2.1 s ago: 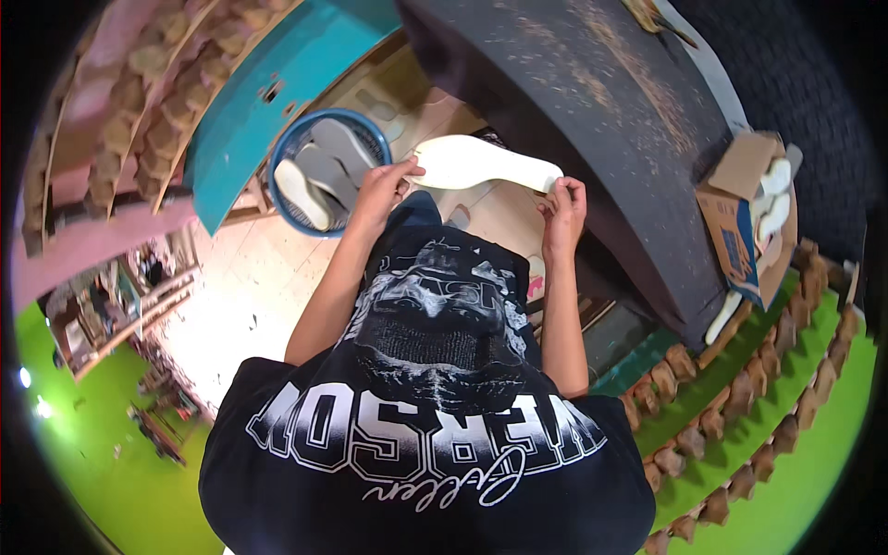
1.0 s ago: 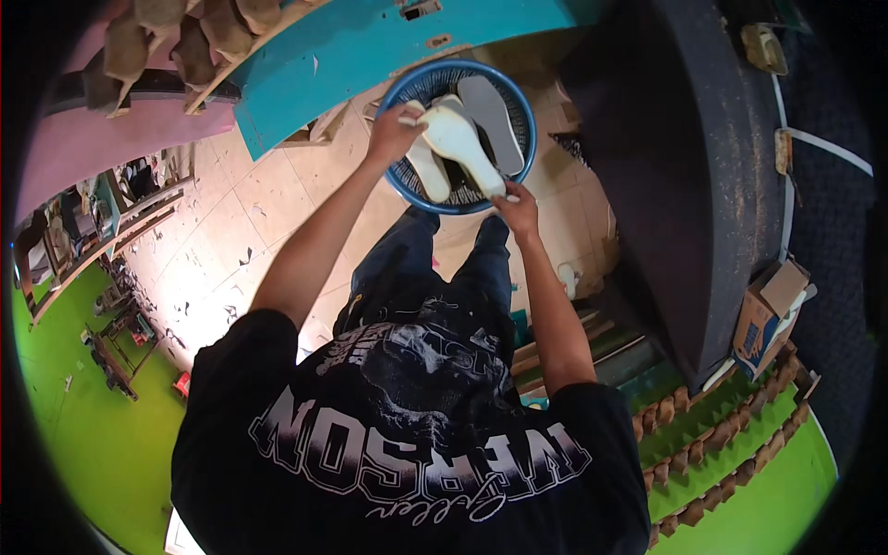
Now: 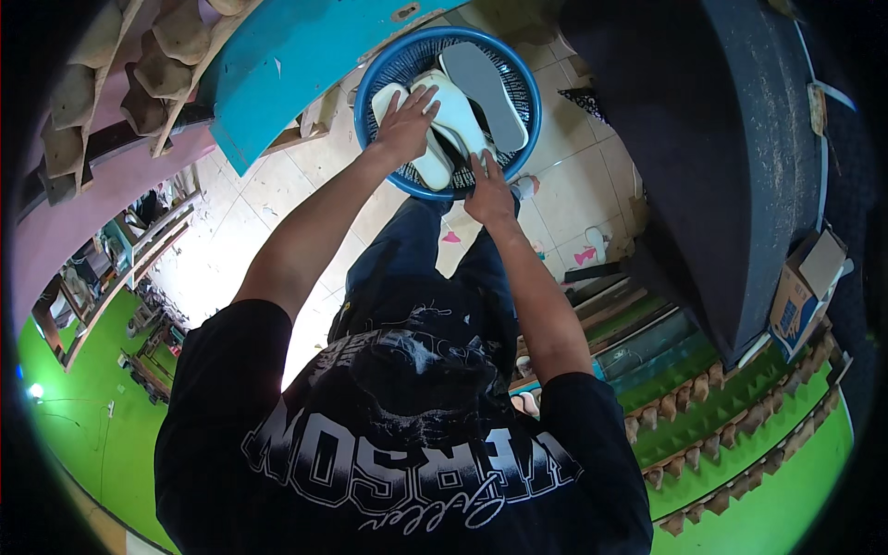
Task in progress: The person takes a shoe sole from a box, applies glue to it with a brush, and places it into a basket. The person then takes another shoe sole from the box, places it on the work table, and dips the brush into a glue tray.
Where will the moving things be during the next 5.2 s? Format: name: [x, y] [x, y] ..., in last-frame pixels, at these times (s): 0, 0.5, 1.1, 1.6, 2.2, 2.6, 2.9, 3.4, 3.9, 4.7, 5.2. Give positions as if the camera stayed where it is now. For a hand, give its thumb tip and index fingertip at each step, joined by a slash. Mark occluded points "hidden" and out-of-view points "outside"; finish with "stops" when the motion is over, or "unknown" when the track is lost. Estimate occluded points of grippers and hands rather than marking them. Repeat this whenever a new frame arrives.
white shoe sole: [455, 118] [472, 125] [506, 125] [506, 125] hidden hidden hidden hidden hidden hidden hidden
white shoe sole with tan backing: [822, 307] [822, 307] [822, 307] [822, 307] [822, 307] [822, 307] [822, 307] [823, 308] [829, 317] [796, 158] [784, 138]
left hand: [415, 134]/[435, 102] [474, 150]/[474, 123] [677, 250]/[670, 240] [781, 236]/[766, 228] [799, 248]/[797, 251] [818, 291]/[816, 293] [821, 295]/[817, 299] [813, 281]/[822, 276] [818, 290]/[826, 281] [789, 124]/[787, 95] [751, 90]/[768, 72]
right hand: [470, 194]/[475, 153] [496, 193]/[506, 162] [684, 250]/[668, 256] [752, 248]/[739, 253] [795, 289]/[780, 287] [798, 329]/[792, 329] [806, 319]/[808, 317] [809, 297]/[812, 302] [812, 307]/[816, 310] [774, 182]/[776, 185] [766, 163]/[778, 169]

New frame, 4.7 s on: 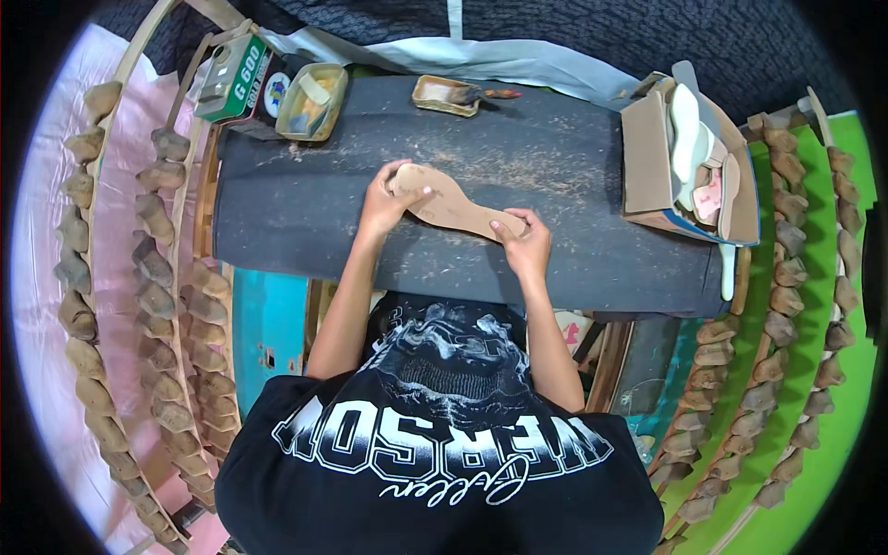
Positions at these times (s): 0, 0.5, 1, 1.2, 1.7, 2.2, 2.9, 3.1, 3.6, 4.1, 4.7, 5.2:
white shoe sole with tan backing: [455, 207] [437, 212] [436, 214] [436, 214] [436, 214] [429, 221] [436, 220] [435, 218] [446, 202] [448, 199] [460, 197] [462, 196]
glue brush with red-tipped handle: [484, 94] [484, 94] [479, 94] [449, 76] [481, 83] [478, 203] [526, 204] [504, 206] [547, 193] [407, 201] [390, 165] [382, 161]
left hand: [430, 189]/[413, 160] [402, 211]/[393, 171] [435, 152]/[416, 103] [435, 155]/[417, 105] [416, 194]/[402, 149] [394, 243]/[387, 201] [396, 240]/[388, 199] [396, 239]/[388, 198] [410, 236]/[394, 198] [410, 229]/[395, 195] [413, 232]/[394, 188] [415, 231]/[390, 181]
right hand: [496, 222]/[508, 212] [480, 217]/[498, 196] [486, 101]/[495, 99] [452, 92]/[456, 88] [486, 96]/[485, 93] [468, 213]/[486, 202] [517, 206]/[528, 200] [490, 207]/[506, 200] [536, 190]/[547, 187] [408, 213]/[414, 203] [400, 189]/[402, 155] [393, 186]/[395, 150]

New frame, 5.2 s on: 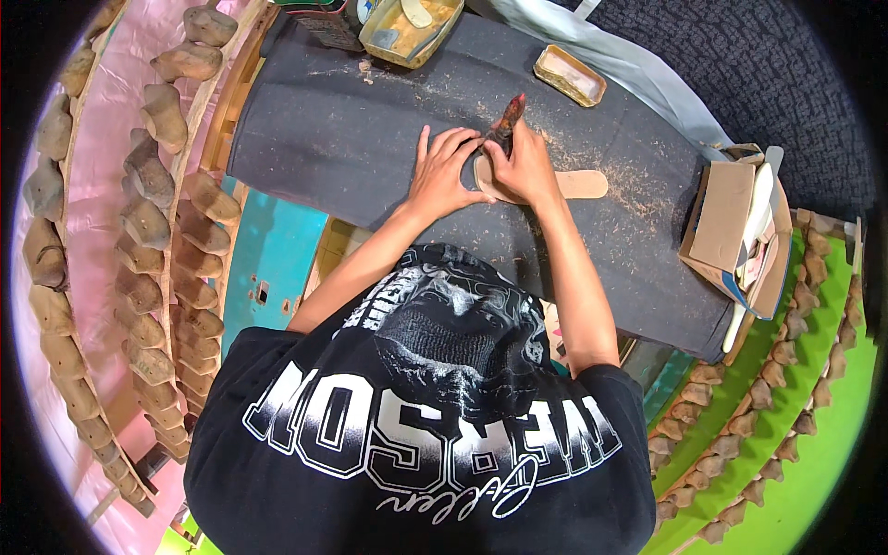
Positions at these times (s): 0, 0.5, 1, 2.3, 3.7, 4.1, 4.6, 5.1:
white shoe sole with tan backing: [559, 185] [552, 183] [550, 180] [530, 199] [534, 197] [530, 196] [541, 189] [566, 193]
glue brush with red-tipped handle: [506, 122] [505, 125] [511, 135] [568, 203] [591, 203] [589, 185] [495, 178] [544, 165]
left hand: [489, 201]/[480, 138] [487, 200]/[480, 140] [487, 195]/[480, 147] [479, 216]/[485, 165] [483, 214]/[487, 163] [487, 212]/[487, 159] [482, 198]/[481, 148] [481, 199]/[481, 148]
right hand: [488, 147]/[501, 109] [480, 149]/[494, 133] [484, 151]/[499, 140] [559, 204]/[568, 198] [581, 205]/[590, 197] [568, 188]/[576, 184] [496, 189]/[504, 166] [527, 173]/[536, 162]

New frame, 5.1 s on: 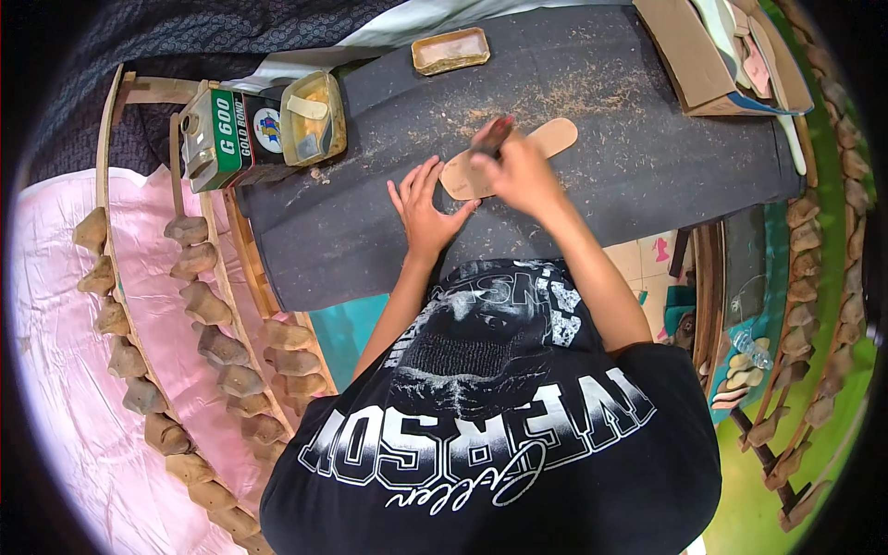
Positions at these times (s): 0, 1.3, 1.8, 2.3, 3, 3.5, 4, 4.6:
white shoe sole with tan backing: [534, 144] [527, 153] [523, 156] [522, 155] [522, 154] [520, 151] [519, 150] [507, 156]
glue brush with red-tipped handle: [490, 140] [470, 142] [456, 149] [448, 145] [434, 139] [447, 147] [464, 160] [562, 136]
right hand: [482, 158]/[483, 143] [453, 164]/[459, 143] [452, 177]/[455, 157] [452, 176]/[449, 142] [445, 170]/[445, 145] [452, 180]/[458, 160] [464, 184]/[470, 166] [533, 151]/[553, 151]

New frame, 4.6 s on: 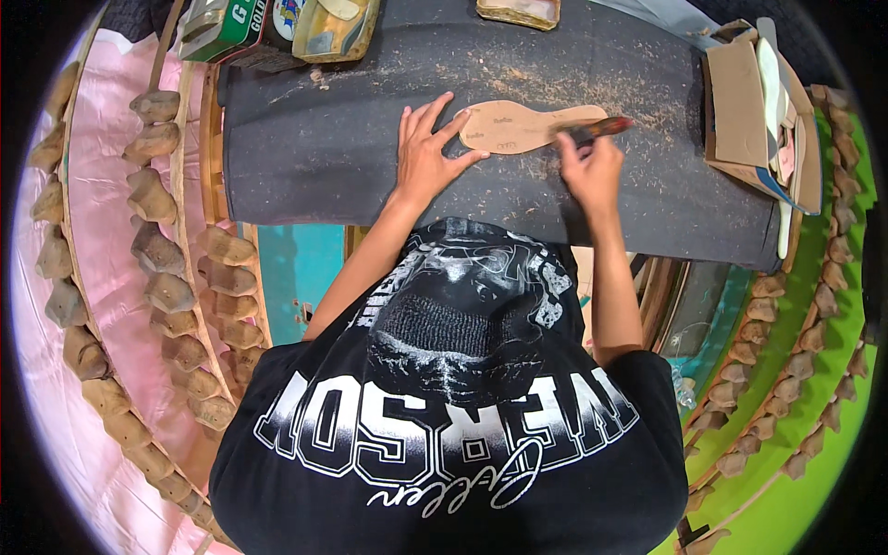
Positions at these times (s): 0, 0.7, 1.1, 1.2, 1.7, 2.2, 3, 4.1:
glue brush with red-tipped handle: [592, 130] [617, 124] [611, 124] [611, 123] [566, 112] [464, 107] [486, 88] [469, 94]
left hand: [483, 159]/[464, 115] [486, 163]/[465, 105] [449, 133]/[427, 93] [466, 152]/[457, 106] [471, 162]/[460, 115] [467, 152]/[438, 103] [473, 153]/[451, 115] [473, 151]/[447, 111]
right hand: [559, 132]/[576, 140] [589, 123]/[603, 127] [586, 123]/[599, 121] [586, 123]/[600, 121] [543, 113]/[556, 108] [457, 117]/[464, 93] [464, 108]/[482, 100] [451, 119]/[469, 109]

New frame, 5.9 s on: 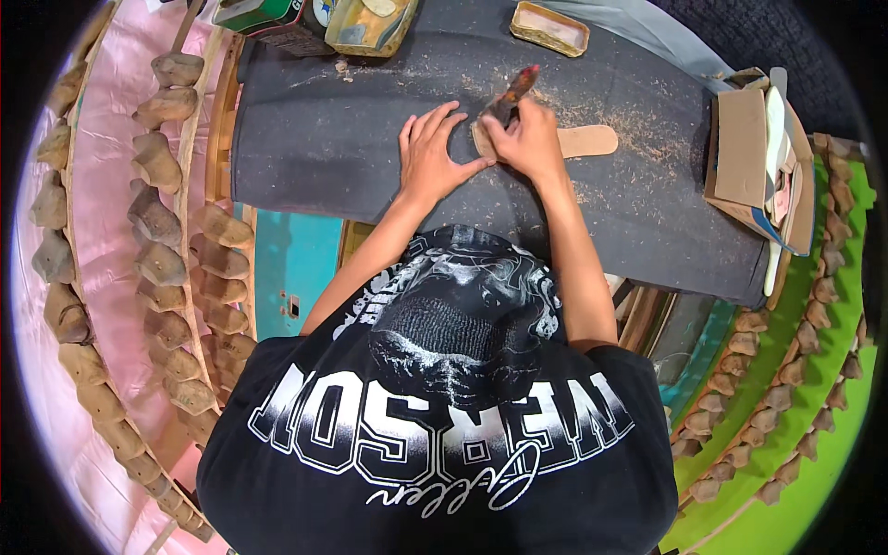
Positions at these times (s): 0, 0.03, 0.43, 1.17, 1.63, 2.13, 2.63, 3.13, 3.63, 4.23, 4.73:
white shoe sole with tan backing: [565, 142] [560, 141] [556, 139] [566, 140] [565, 141] [541, 141] [554, 140] [540, 142] [546, 147] stops
glue brush with red-tipped handle: [511, 96] [499, 100] [495, 101] [515, 103] [525, 101] [626, 128] [522, 133] [568, 160] [616, 76] [598, 43] [598, 43]
left hand: [487, 162]/[464, 116] [486, 161]/[463, 116] [486, 160]/[462, 116] [489, 160]/[471, 115] [488, 161]/[480, 120] [486, 163]/[480, 131] [480, 163]/[477, 136] [480, 165]/[475, 133] [522, 101]/[518, 59] [512, 84]/[502, 49] [481, 135]/[476, 125]
right hand: [485, 118]/[499, 106] [482, 122]/[497, 111] [481, 117]/[501, 109] [492, 115]/[510, 108] [495, 117]/[514, 117] [595, 127]/[611, 138] [505, 143]/[524, 141] [552, 157]/[563, 152] [599, 62]/[609, 54] [598, 92]/[610, 83] [604, 158]/[613, 147]

